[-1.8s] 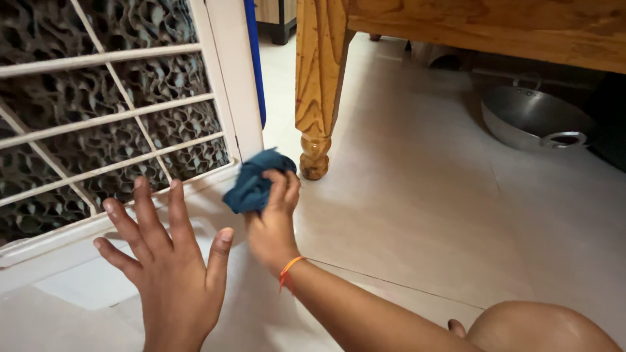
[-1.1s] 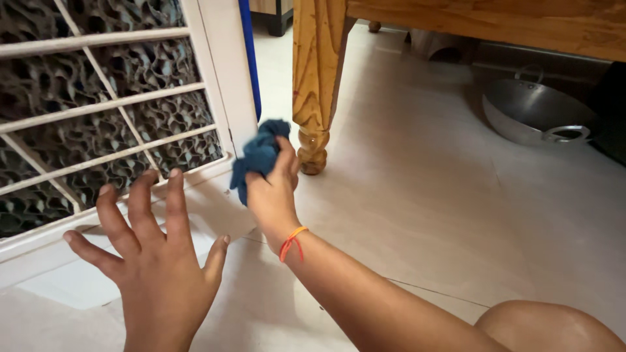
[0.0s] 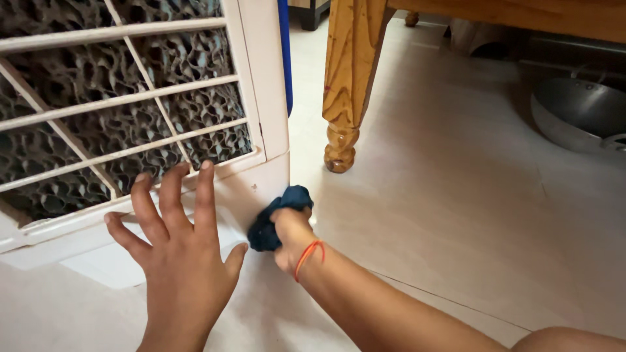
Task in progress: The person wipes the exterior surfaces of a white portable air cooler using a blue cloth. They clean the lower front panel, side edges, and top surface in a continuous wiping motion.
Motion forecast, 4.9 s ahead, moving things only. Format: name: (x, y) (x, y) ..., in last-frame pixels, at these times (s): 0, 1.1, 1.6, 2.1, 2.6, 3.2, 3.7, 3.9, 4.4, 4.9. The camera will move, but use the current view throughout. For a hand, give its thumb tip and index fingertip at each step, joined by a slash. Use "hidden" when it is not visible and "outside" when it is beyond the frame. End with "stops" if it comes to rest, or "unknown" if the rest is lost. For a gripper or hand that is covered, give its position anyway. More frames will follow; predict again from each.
blue cloth: (274, 215) (265, 179) (276, 225) (278, 189) (291, 190) (172, 225) (215, 218) (165, 237) (149, 232) outside
left hand: (247, 249)/(205, 167) (239, 255)/(208, 168) (240, 254)/(205, 165) (239, 255)/(206, 167) (223, 223)/(199, 176) outside outside outside outside unknown
right hand: (273, 213)/(281, 200) (274, 174)/(264, 180) (277, 214)/(276, 216) (277, 185)/(277, 178) (293, 185)/(295, 178) (173, 229)/(185, 225) (220, 217)/(223, 211) (162, 239)/(159, 235) (153, 221)/(134, 221) outside

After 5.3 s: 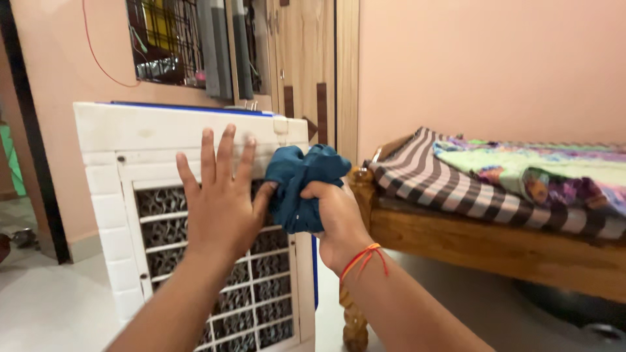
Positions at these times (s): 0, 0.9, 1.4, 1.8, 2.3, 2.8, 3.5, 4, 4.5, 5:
blue cloth: (301, 183) (230, 94) (283, 104) (263, 103) (249, 101) (203, 101) (206, 104) (226, 100) (259, 108) (260, 111)
white portable air cooler: (220, 259) (216, 195) (213, 194) (212, 192) (206, 193) (199, 195) (198, 195) (214, 188) (235, 193) (235, 206)
left hand: (274, 184)/(250, 140) (228, 111)/(219, 116) (232, 103)/(217, 99) (222, 108)/(218, 113) (199, 99)/(189, 106) (177, 102)/(166, 129) (176, 99)/(167, 124) (194, 97)/(179, 123) (193, 105)/(205, 102) (172, 95)/(180, 109)
right hand: (308, 191)/(310, 170) (221, 106)/(230, 101) (275, 112)/(282, 110) (254, 113)/(263, 108) (244, 100)/(255, 104) (197, 107)/(209, 101) (197, 111)/(213, 110) (225, 110)/(236, 103) (264, 115)/(273, 110) (264, 113)/(271, 110)

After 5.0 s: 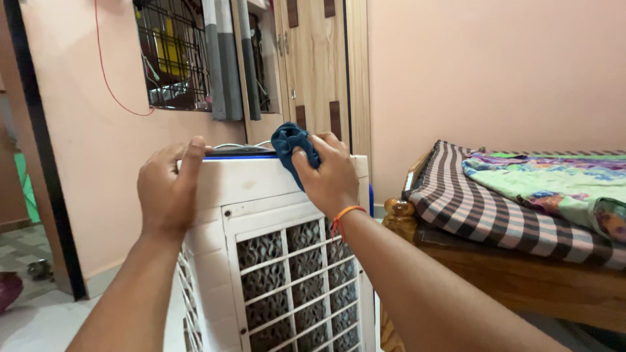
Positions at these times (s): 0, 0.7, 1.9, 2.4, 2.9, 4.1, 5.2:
blue cloth: (291, 148) (303, 149) (315, 136) (220, 155) (214, 151) (235, 174) (238, 168)
white portable air cooler: (274, 264) (241, 283) (250, 245) (243, 247) (237, 256) (234, 284) (229, 288)
left hand: (197, 141)/(203, 152) (215, 129)/(211, 160) (300, 140)/(295, 146) (211, 163)/(208, 141) (204, 162)/(199, 154) (224, 158)/(223, 161) (230, 153)/(224, 150)
right hand: (297, 151)/(302, 145) (309, 139)/(311, 136) (320, 136)/(323, 131) (220, 158)/(237, 142) (209, 171)/(227, 157) (226, 183)/(234, 146) (237, 179)/(241, 140)

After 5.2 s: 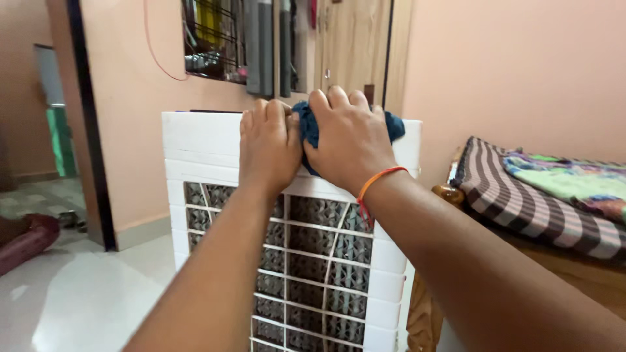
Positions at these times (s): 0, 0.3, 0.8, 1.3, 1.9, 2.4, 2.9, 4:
blue cloth: (310, 129) (308, 119) (306, 121) (304, 120) (312, 127) (310, 131) (312, 112) (299, 125)
white portable air cooler: (289, 240) (296, 234) (290, 240) (293, 241) (288, 231) (268, 220) (245, 208) (264, 228)
left hand: (298, 116)/(288, 114) (292, 115)/(285, 114) (288, 115)/(282, 112) (287, 115)/(281, 113) (292, 112)/(288, 120) (290, 119)/(289, 111) (284, 131)/(277, 104) (286, 137)/(277, 102)
right hand: (308, 139)/(316, 103) (304, 136)/(313, 103) (304, 143)/(311, 99) (304, 145)/(311, 102) (307, 140)/(317, 111) (312, 135)/(320, 111) (301, 113)/(318, 86) (289, 127)/(296, 101)

